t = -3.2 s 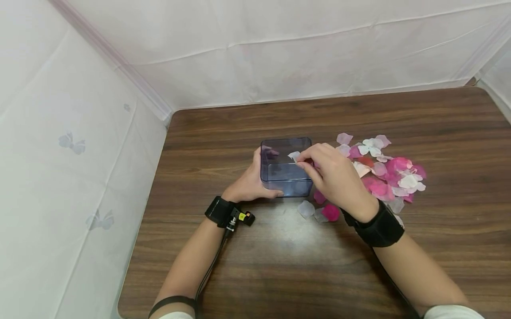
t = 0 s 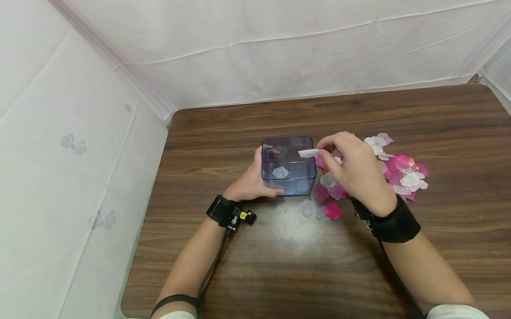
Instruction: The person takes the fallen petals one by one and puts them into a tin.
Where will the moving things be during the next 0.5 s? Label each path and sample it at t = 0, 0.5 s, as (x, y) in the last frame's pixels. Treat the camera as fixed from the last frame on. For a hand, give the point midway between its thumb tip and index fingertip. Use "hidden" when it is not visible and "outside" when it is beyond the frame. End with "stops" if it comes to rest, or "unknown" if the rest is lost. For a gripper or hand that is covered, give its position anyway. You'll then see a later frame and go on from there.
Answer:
pale pinkish-white petal: (308, 153) (289, 185)
right hand: (314, 151) (303, 155)

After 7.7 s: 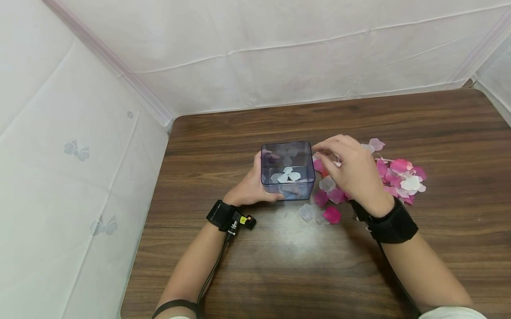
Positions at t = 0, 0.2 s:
right hand: (312, 153) (330, 141)

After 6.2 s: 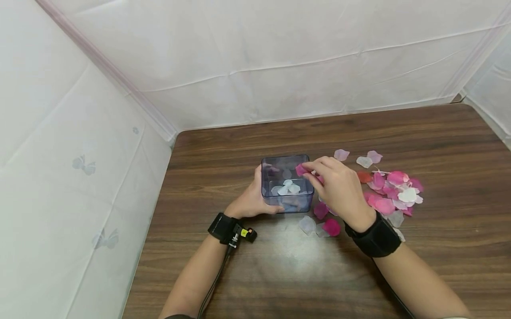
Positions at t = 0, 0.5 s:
magenta petal: (301, 169) (287, 189)
right hand: (298, 172) (307, 166)

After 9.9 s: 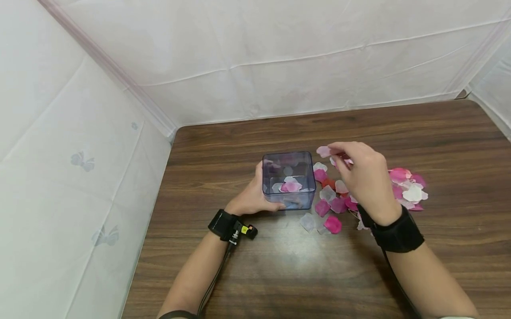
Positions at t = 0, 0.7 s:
pale lilac-pink petal: (324, 152) (295, 168)
right hand: (326, 153) (301, 170)

